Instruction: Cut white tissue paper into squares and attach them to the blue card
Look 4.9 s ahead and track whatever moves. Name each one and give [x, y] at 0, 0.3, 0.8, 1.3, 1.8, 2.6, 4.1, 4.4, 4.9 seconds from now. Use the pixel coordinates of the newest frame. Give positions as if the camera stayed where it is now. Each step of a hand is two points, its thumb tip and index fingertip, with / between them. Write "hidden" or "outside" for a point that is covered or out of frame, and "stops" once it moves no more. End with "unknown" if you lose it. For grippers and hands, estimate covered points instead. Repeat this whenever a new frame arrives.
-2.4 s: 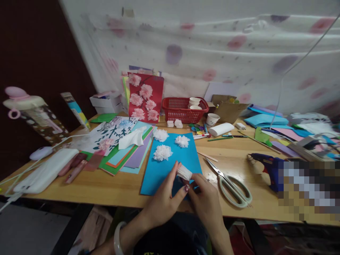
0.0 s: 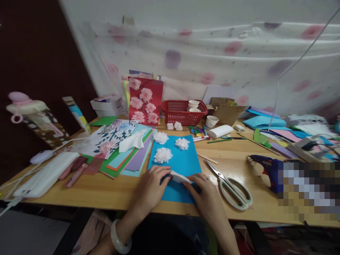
small folded white tissue: [180, 178] [181, 178] [183, 179] [183, 181] [180, 182] [183, 179] [178, 188] [175, 190] [174, 190]
left hand: [169, 176]/[174, 174] [169, 178]/[174, 170] [172, 179]/[176, 175] [176, 186]/[184, 172] [175, 181]/[175, 162] [180, 173]/[170, 157] [177, 184]/[179, 182] [176, 186]/[175, 182] [173, 185]/[172, 183]
right hand: [185, 179]/[184, 182] [185, 181]/[183, 183] [185, 182]/[182, 187] [184, 182]/[182, 186] [183, 183]/[181, 189] [185, 177]/[178, 182] [183, 185]/[183, 184] [184, 190]/[181, 193] [181, 188]/[179, 189]

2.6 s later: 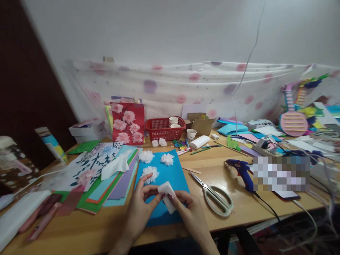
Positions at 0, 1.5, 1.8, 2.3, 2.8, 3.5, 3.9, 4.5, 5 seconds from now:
small folded white tissue: [168, 196] [163, 207] [161, 210] [160, 210] [167, 195] [165, 196] [164, 195] [164, 195] [170, 200]
left hand: [164, 191]/[155, 176] [162, 203]/[164, 200] [160, 205]/[160, 201] [158, 205]/[157, 203] [159, 200]/[160, 194] [161, 198]/[165, 200] [161, 195]/[165, 198] [163, 196]/[166, 197] [164, 203]/[170, 199]
right hand: [169, 194]/[164, 201] [168, 203]/[169, 201] [168, 207]/[167, 212] [166, 206]/[165, 208] [175, 198]/[173, 196] [171, 199]/[169, 198] [170, 201]/[166, 202] [172, 204]/[167, 199] [174, 205]/[171, 202]

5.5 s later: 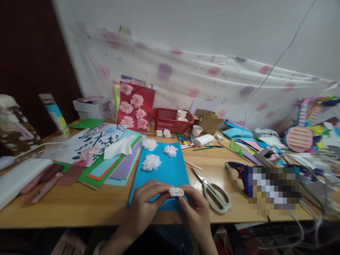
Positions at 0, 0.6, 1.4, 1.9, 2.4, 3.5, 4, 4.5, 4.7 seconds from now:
scissors with pale green handles: [210, 189] [209, 188] [198, 192] [182, 197] [181, 196] hidden hidden [189, 195] [199, 182]
small folded white tissue: [176, 192] [154, 164] [160, 161] [161, 162] [161, 161] [168, 173] [167, 172] [166, 168] [156, 146]
left hand: [170, 194]/[175, 191] [152, 171]/[154, 170] [158, 164]/[158, 168] [159, 165]/[160, 168] [159, 166]/[160, 168] [165, 173]/[160, 175] [166, 171]/[163, 179] [163, 167]/[160, 171] [154, 150]/[153, 149]
right hand: [177, 195]/[175, 194] [212, 193]/[211, 189] unknown

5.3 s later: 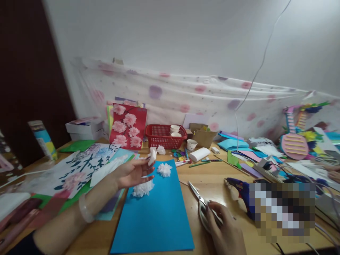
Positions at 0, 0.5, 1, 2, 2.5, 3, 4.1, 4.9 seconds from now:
small folded white tissue: [152, 156] [184, 201] [183, 203] [151, 150] stops
large white tissue sheet: [108, 169] [108, 169] [108, 169] [108, 169] [108, 169] [108, 169] [108, 169] [103, 176]
left hand: [150, 161]/[151, 159] [175, 194]/[179, 198] [175, 197]/[178, 201] [150, 146]/[149, 147] [153, 142]/[151, 143] [152, 146]/[149, 146] [121, 155]/[121, 154] [123, 157]/[123, 154]
right hand: [208, 208]/[208, 208] [181, 201]/[181, 196] [186, 206]/[186, 204] [179, 201]/[176, 203] [178, 205]/[174, 204] [178, 206]/[174, 205] [178, 206]/[178, 220] [175, 208]/[176, 221]

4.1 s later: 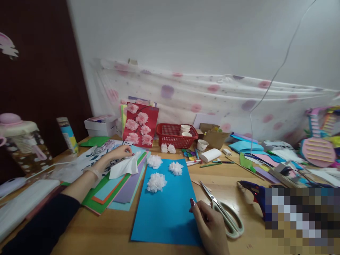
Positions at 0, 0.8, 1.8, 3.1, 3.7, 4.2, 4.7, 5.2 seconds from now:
large white tissue sheet: [125, 166] [122, 170] [177, 219] outside [177, 247] [188, 244] [188, 230] [182, 227]
left hand: [134, 152]/[134, 151] [136, 153]/[136, 151] [164, 191]/[164, 192] [183, 216]/[190, 226] [166, 189]/[166, 200] [168, 190]/[167, 193] [175, 208]/[175, 208] [161, 192]/[162, 188]
right hand: [192, 204]/[192, 217] [190, 205]/[190, 218] [193, 210]/[185, 204] [179, 225]/[180, 220] [207, 223]/[205, 235] [195, 213]/[187, 218] [199, 223]/[192, 212] [205, 229]/[196, 232]

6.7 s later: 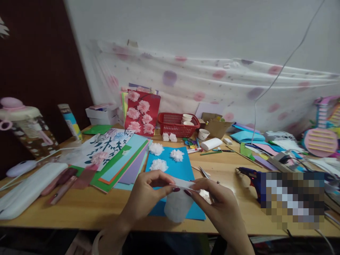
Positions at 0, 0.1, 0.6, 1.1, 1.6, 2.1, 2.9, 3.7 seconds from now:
large white tissue sheet: [179, 200] [178, 200] [175, 202] [174, 203] [171, 210] [170, 209] [178, 204] [193, 194]
left hand: [176, 186]/[172, 185] [176, 185]/[171, 184] [178, 185]/[170, 185] [177, 184]/[168, 176] [179, 189]/[171, 176] [180, 190]/[170, 176] [174, 173]/[162, 169] [188, 199]/[179, 182]
right hand: [190, 189]/[191, 192] [191, 190]/[193, 193] [190, 194]/[194, 197] [189, 194]/[194, 197] [188, 196]/[188, 199] [188, 195]/[189, 200] [196, 176]/[192, 185] [207, 169]/[204, 174]

